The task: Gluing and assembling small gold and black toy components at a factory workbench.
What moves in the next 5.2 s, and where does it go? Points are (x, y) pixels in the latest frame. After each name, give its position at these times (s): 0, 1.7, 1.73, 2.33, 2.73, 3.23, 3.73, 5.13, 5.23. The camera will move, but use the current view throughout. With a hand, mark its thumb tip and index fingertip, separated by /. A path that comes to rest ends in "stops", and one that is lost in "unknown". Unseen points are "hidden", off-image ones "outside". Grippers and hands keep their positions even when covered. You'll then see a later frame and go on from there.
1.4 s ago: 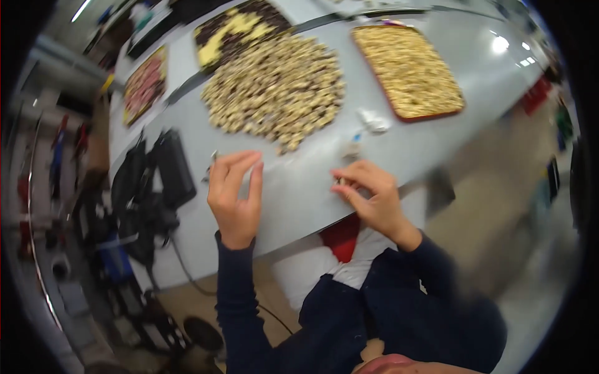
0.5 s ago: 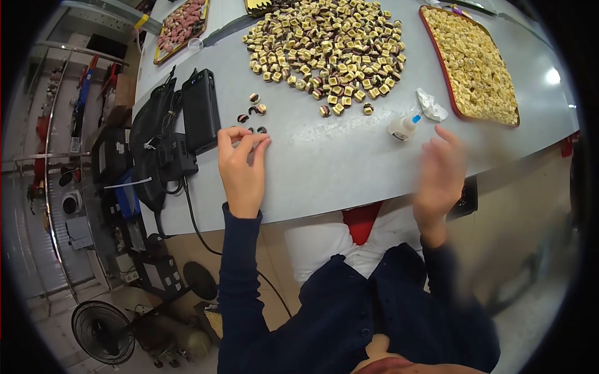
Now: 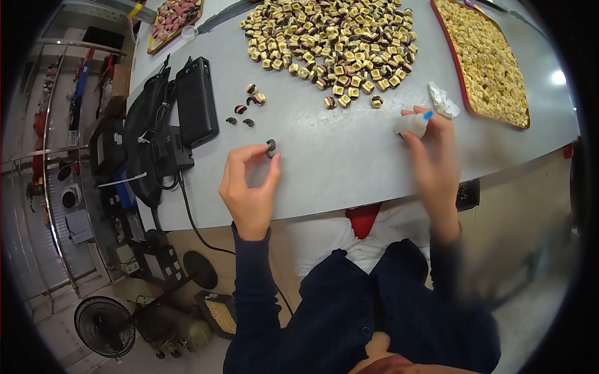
glue bottle with blue nozzle: (412, 124) (412, 144) (412, 144) (411, 143) (414, 141) (417, 148) (417, 148) (422, 127) (413, 128)
black C-shaped toy part: (271, 145) (351, 179) (351, 180) (352, 182) (351, 182) (356, 185) (356, 185) (320, 166) (315, 166)
left hand: (274, 157)/(265, 149) (363, 189)/(331, 166) (361, 189)/(331, 167) (361, 192)/(330, 173) (360, 191)/(327, 176) (362, 192)/(330, 179) (362, 193)/(332, 180) (322, 180)/(294, 162) (316, 183)/(293, 161)
right hand: (407, 138)/(422, 110) (438, 139)/(411, 128) (439, 138)/(411, 128) (434, 142)/(408, 131) (438, 140)/(413, 132) (448, 150)/(419, 127) (448, 149)/(420, 129) (422, 140)/(423, 123) (400, 142)/(418, 121)

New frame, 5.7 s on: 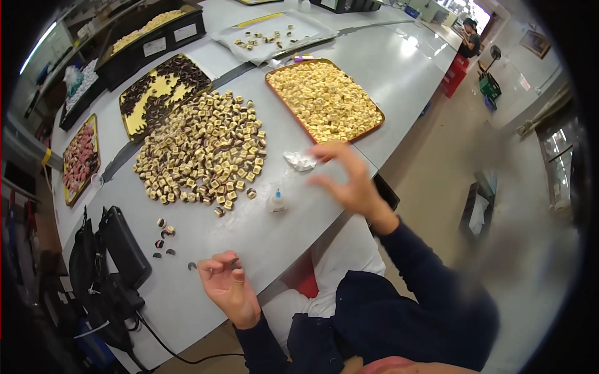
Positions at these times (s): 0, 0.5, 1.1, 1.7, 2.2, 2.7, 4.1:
glue bottle with blue nozzle: (276, 202) (276, 202) (276, 202) (276, 202) (276, 202) (276, 202) (304, 185)
black C-shaped toy part: (234, 265) (239, 268) (264, 266) (263, 268) (278, 255) hidden hidden
black C-shaped toy part: (192, 266) (192, 266) (192, 266) (192, 266) (192, 266) (192, 266) (266, 254)
gold cube toy piece: hidden hidden (279, 253) (268, 265) (285, 256) (339, 177) (267, 161)
left hand: (239, 272)/(220, 264) (248, 272)/(225, 269) (268, 268)/(240, 271) (274, 269)/(247, 274) (269, 279)/(248, 277) (191, 284)/(182, 273) (279, 259)/(266, 250)
right hand: (311, 177)/(314, 155) (332, 122)/(343, 118) (285, 254)/(276, 239) (273, 266)/(271, 257) (287, 259)/(271, 249) (337, 180)/(330, 176) (317, 179)/(305, 176)

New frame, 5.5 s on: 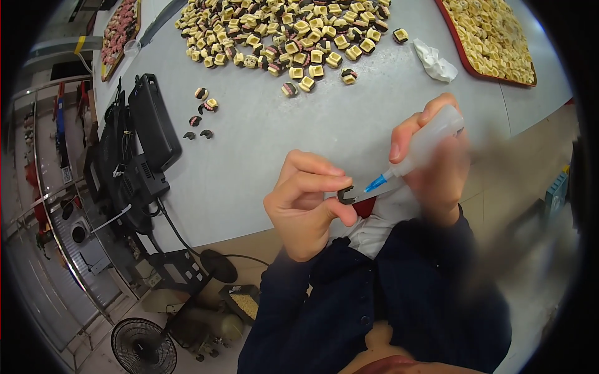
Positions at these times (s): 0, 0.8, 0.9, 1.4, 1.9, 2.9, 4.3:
glue bottle with blue nozzle: (426, 142) (393, 136) (399, 132) (365, 163) (367, 161) (386, 155) (397, 99)
black C-shaped toy part: (344, 195) (297, 207) (303, 202) (305, 215) (314, 210) (315, 210) (293, 207)
left hand: (365, 209)/(344, 182) (296, 219)/(315, 182) (305, 216)/(324, 176) (320, 229)/(327, 188) (340, 224)/(332, 185) (343, 230)/(329, 189) (286, 223)/(300, 181)
right hand: (459, 145)/(422, 121) (463, 135)/(399, 79) (477, 131)/(404, 74) (419, 174)/(372, 104) (422, 181)/(372, 101) (450, 183)/(387, 94) (478, 5)/(485, 1)

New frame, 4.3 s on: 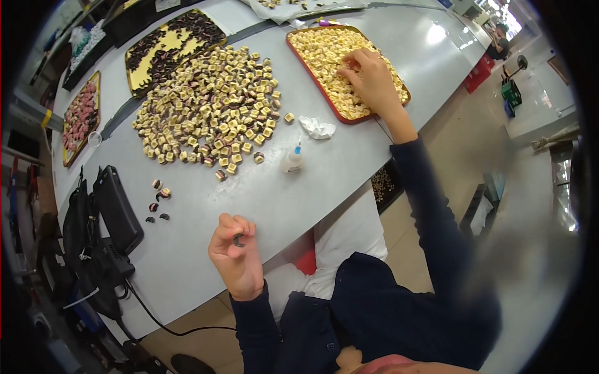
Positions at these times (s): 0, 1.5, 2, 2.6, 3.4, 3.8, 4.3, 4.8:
black C-shaped toy part: (239, 241) (270, 237) (273, 237) (288, 211) hidden hidden hidden hidden
gold cube toy piece: hidden (279, 227) (280, 233) (283, 215) (219, 184) stops
left hand: (237, 258)/(240, 232) (285, 241)/(266, 230) (288, 242)/(269, 232) (275, 245)/(263, 230) (262, 224)/(258, 208) (169, 229)/(156, 214) (171, 227)/(168, 218) (173, 228)/(168, 220)
right hand: (344, 67)/(349, 60) (283, 229)/(277, 218) (284, 236)/(276, 225) (284, 222)/(269, 210) (276, 201)/(268, 160) (337, 160)/(344, 139) (329, 159)/(330, 147) (302, 168)/(322, 133)

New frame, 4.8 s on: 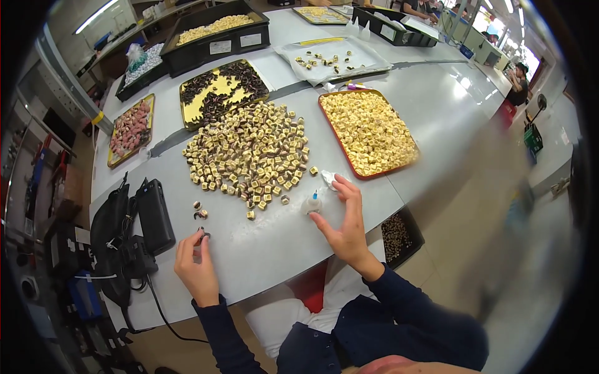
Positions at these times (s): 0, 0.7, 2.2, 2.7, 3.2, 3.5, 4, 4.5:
glue bottle with blue nozzle: (313, 204) (312, 206) (338, 198) stops
black C-shaped toy part: hidden (231, 251) hidden hidden (279, 249) (280, 249) (284, 246) (291, 247)
left hand: (204, 243)/(201, 236) (228, 253)/(228, 241) (279, 244)/(279, 241) (284, 251)/(277, 239) (286, 255)/(275, 243) (286, 255)/(277, 242) (286, 252)/(278, 241) (293, 254)/(289, 240)
right hand: (320, 212)/(338, 185) (314, 218)/(318, 201) (349, 195)/(341, 186) (357, 185)/(336, 185) (352, 188)/(331, 187) (351, 187)/(330, 187) (353, 186)/(334, 186) (354, 184)/(335, 186)

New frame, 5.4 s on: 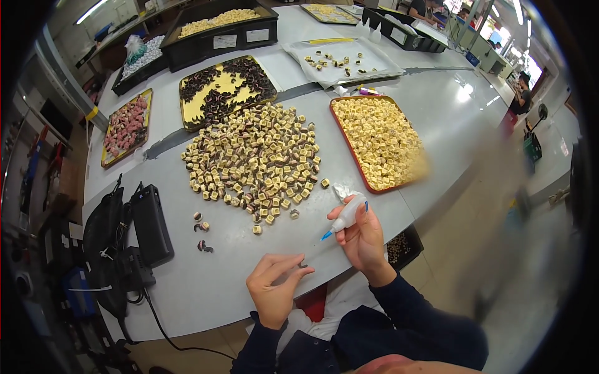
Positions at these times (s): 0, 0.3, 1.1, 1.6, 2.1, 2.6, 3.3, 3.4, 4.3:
glue bottle with blue nozzle: (348, 214) (348, 219) (340, 232) (339, 231) (341, 230) (341, 230) (341, 228) (342, 226) (328, 230)
left hand: (304, 269)/(301, 256) (305, 271)/(301, 257) (306, 271)/(301, 257) (307, 271)/(302, 257) (307, 271)/(302, 257) (306, 271)/(302, 257) (309, 272)/(303, 257) (307, 271)/(303, 256) (292, 268)/(283, 255)
right hand: (368, 203)/(346, 200) (368, 207)/(347, 204) (357, 225)/(343, 220) (353, 224)/(341, 221) (354, 222)/(342, 219) (355, 224)/(343, 221) (356, 222)/(343, 220) (357, 220)/(344, 218) (328, 238)/(332, 217)

